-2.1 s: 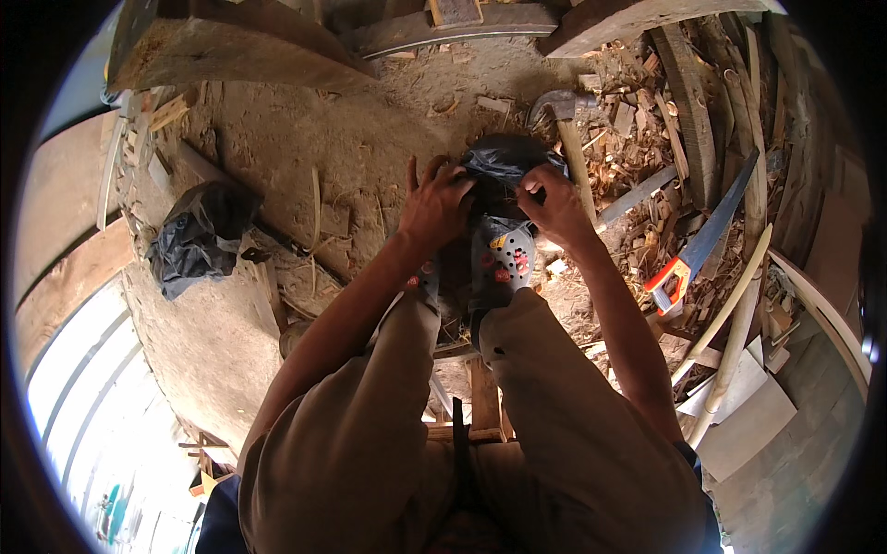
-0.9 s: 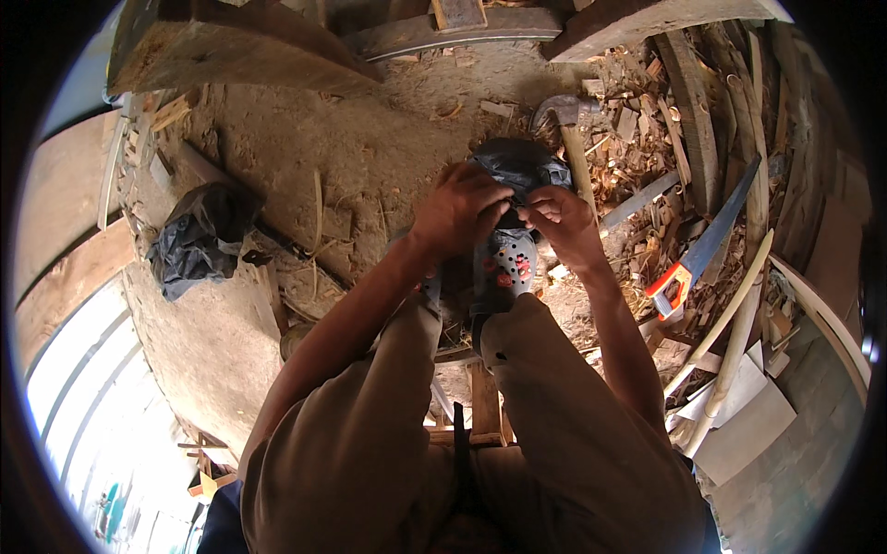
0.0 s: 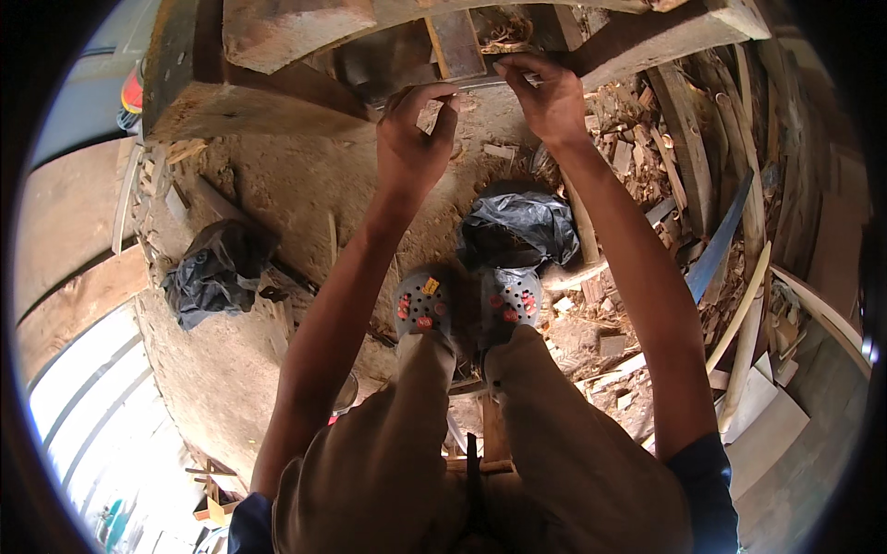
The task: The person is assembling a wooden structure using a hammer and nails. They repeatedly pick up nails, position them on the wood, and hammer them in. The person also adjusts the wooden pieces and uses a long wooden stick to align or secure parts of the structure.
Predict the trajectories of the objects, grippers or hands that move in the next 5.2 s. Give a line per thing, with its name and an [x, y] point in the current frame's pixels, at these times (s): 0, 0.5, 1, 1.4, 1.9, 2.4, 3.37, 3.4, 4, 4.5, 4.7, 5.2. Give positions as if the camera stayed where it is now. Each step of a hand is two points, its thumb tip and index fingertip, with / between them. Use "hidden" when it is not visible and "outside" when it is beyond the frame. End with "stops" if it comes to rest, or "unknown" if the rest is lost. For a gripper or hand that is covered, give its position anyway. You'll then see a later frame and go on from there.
claw hammer with wooden handle: [575, 204] [575, 204] [575, 204] [575, 204] [575, 204] [575, 204] [575, 204] [575, 204] [572, 182] [577, 156] [538, 110] [514, 79]
small metal nail: [496, 68] [485, 60] [487, 60] [487, 56] [486, 62] [475, 57] [472, 59] [473, 59] [466, 65] stops
left hand: [454, 105]/[452, 92] [455, 105]/[453, 89] [450, 94]/[449, 80] [451, 63]/[450, 48] [464, 77]/[463, 55] [461, 75]/[464, 56] [474, 68]/[465, 55] [473, 66]/[465, 54] [472, 67]/[467, 58] stops
right hand: [501, 70]/[506, 61] [488, 66]/[494, 57] [493, 68]/[494, 55] [496, 63]/[494, 51] [490, 65]/[495, 58] [481, 61]/[486, 52] [480, 59]/[476, 53] [481, 57]/[477, 52] [571, 201]/[588, 187] [579, 191]/[583, 191] [536, 163]/[552, 154] [520, 134]/[534, 123]

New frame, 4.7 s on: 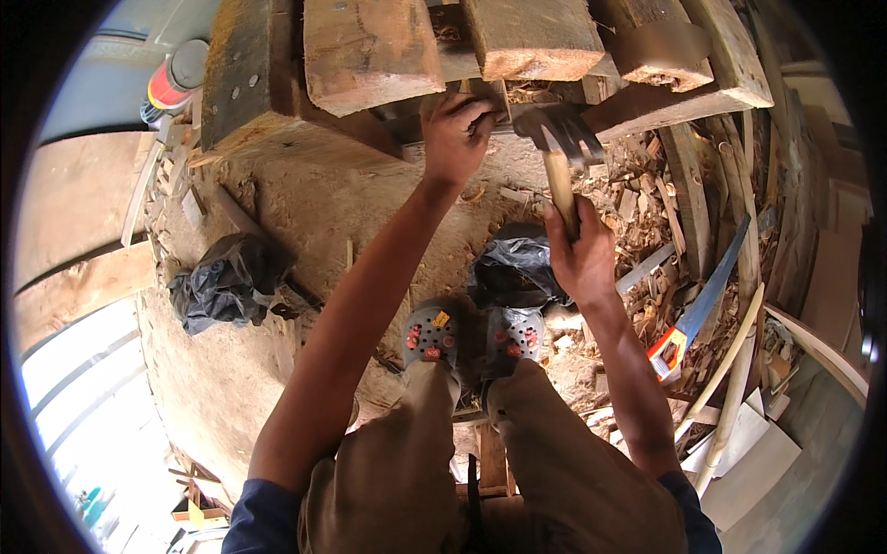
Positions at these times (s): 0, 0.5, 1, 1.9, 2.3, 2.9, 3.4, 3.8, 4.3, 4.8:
claw hammer with wooden handle: [557, 166] [542, 140] [545, 146] [540, 141] [541, 140] [539, 143] [528, 158] [539, 152] stops
left hand: [492, 112]/[492, 105] [494, 114]/[490, 109] [495, 118]/[488, 110] [501, 129]/[490, 112] [502, 128]/[491, 113] [485, 133]/[467, 86] [487, 131]/[473, 95] [493, 133]/[477, 100] [492, 130]/[476, 100] [492, 135]/[473, 94]
right hand: [549, 211]/[563, 203] [536, 184]/[550, 174] [541, 189]/[554, 178] [535, 183]/[551, 172] [538, 182]/[552, 173] [536, 186]/[549, 170] [527, 194]/[542, 188] [535, 191]/[553, 171] [537, 190]/[552, 181] [533, 193]/[551, 183]

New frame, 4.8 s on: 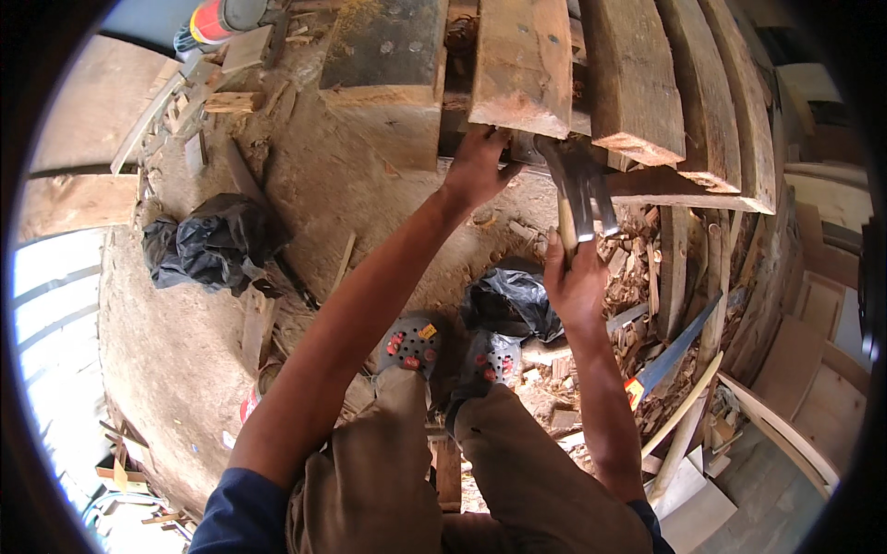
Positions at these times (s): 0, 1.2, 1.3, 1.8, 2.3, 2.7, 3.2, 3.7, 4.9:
claw hammer with wooden handle: [568, 208] [560, 197] [555, 189] [568, 291] [572, 301] stops
left hand: [521, 171]/[518, 130] [513, 171]/[510, 126] [515, 170]/[515, 126] [500, 304]/[505, 293] [480, 297]/[495, 279] [483, 297]/[497, 279] [480, 296]/[496, 277] [482, 295]/[495, 276] [510, 319]/[519, 311]
right hand: [553, 235]/[570, 231] [547, 222]/[564, 225] [545, 221]/[560, 227] [566, 312]/[586, 303] [508, 313]/[513, 306] [507, 309]/[514, 299] [508, 301]/[514, 296] [504, 299]/[511, 297] [528, 313]/[525, 309]

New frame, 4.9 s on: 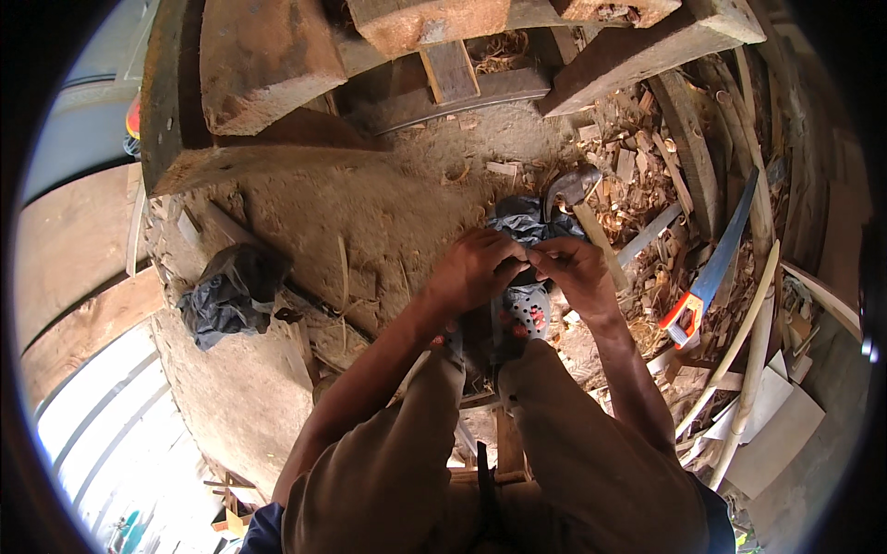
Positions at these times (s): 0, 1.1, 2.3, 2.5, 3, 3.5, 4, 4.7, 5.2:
claw hammer with wooden handle: [589, 222] [586, 218] [545, 157] [514, 131] [500, 119] [499, 122] [501, 122] [515, 131] [483, 124]
small metal nail: [528, 256] [444, 90] [449, 93] [444, 92] [445, 94] hidden hidden hidden hidden
left hand: [517, 267]/[522, 257] [446, 90]/[438, 84] [451, 92]/[443, 82] [449, 94]/[445, 87] [455, 97]/[448, 92] [459, 106]/[439, 75] [460, 108]/[441, 76] [463, 111]/[441, 76] [455, 115]/[437, 73]
right hand: [533, 255]/[531, 251] [592, 244]/[605, 228] [542, 194]/[558, 191] [516, 170]/[533, 163] [502, 157]/[523, 151] [505, 156]/[525, 154] [507, 155]/[527, 157] [512, 163]/[527, 164] [500, 161]/[517, 155]

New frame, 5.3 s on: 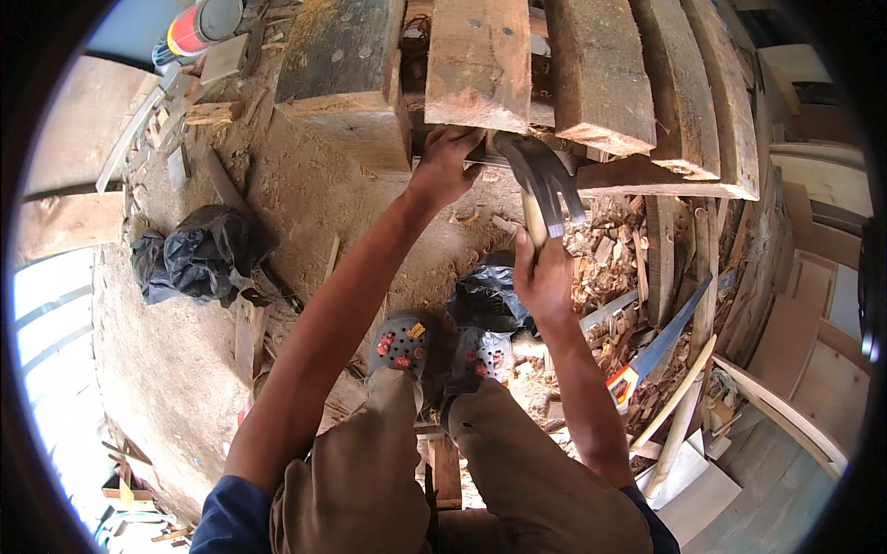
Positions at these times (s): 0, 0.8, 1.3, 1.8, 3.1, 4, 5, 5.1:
claw hammer with wooden handle: [535, 208] [556, 197] [550, 290] stops
slatted wooden stool: [534, 83] [534, 83] [534, 83] [534, 83] [534, 83] [394, 56] [407, 15] [394, 15]
left hand: [478, 165]/[487, 118] [469, 178]/[479, 128] [472, 301]/[480, 289] [469, 293]/[480, 278] [490, 237]/[491, 223] [118, 41]/[121, 40] [149, 43]/[158, 36] [151, 35]/[157, 31]
right hand: [523, 230]/[531, 234] [540, 225]/[552, 237] [519, 302]/[529, 290] [484, 302]/[487, 291] [562, 282]/[566, 273] [522, 214]/[523, 190] [645, 102]/[589, 95] [632, 121]/[578, 102]

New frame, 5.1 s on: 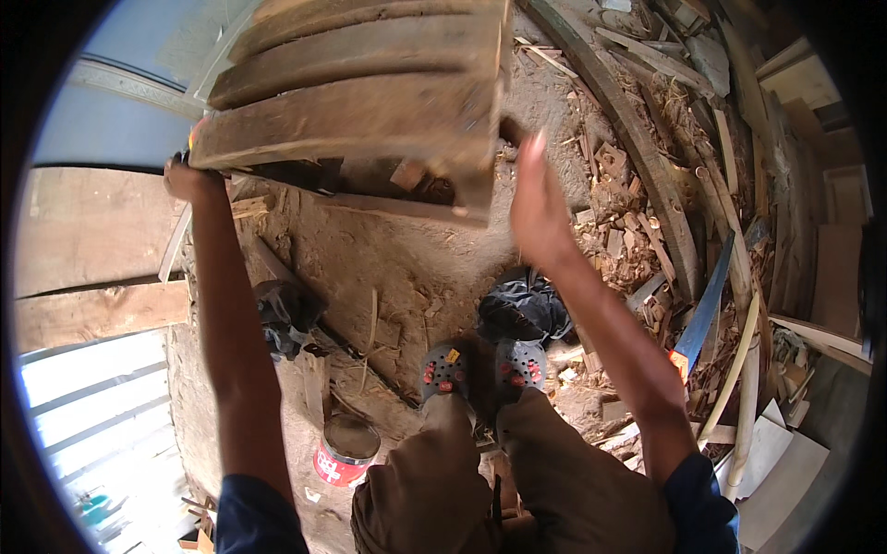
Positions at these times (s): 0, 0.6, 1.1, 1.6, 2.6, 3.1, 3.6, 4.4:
claw hammer with wooden handle: [572, 296] [572, 296] [572, 296] [572, 296] [579, 289] [542, 227] [511, 194] [508, 198]
slatted wooden stool: [363, 104] [375, 105] [415, 87] [461, 112] stops
left hand: [185, 153]/[189, 148] [257, 168]/[261, 155] [246, 109]/[267, 101] [279, 183]/[268, 172] [474, 163]/[470, 156] [469, 169]/[467, 160] [469, 172]/[470, 167] [469, 173]/[472, 168]
right hand: [538, 124]/[511, 124] outside [603, 30]/[610, 42] [612, 231]/[618, 221] [580, 304]/[581, 308] [531, 253]/[545, 261] [506, 219]/[525, 219] [505, 222]/[523, 222]

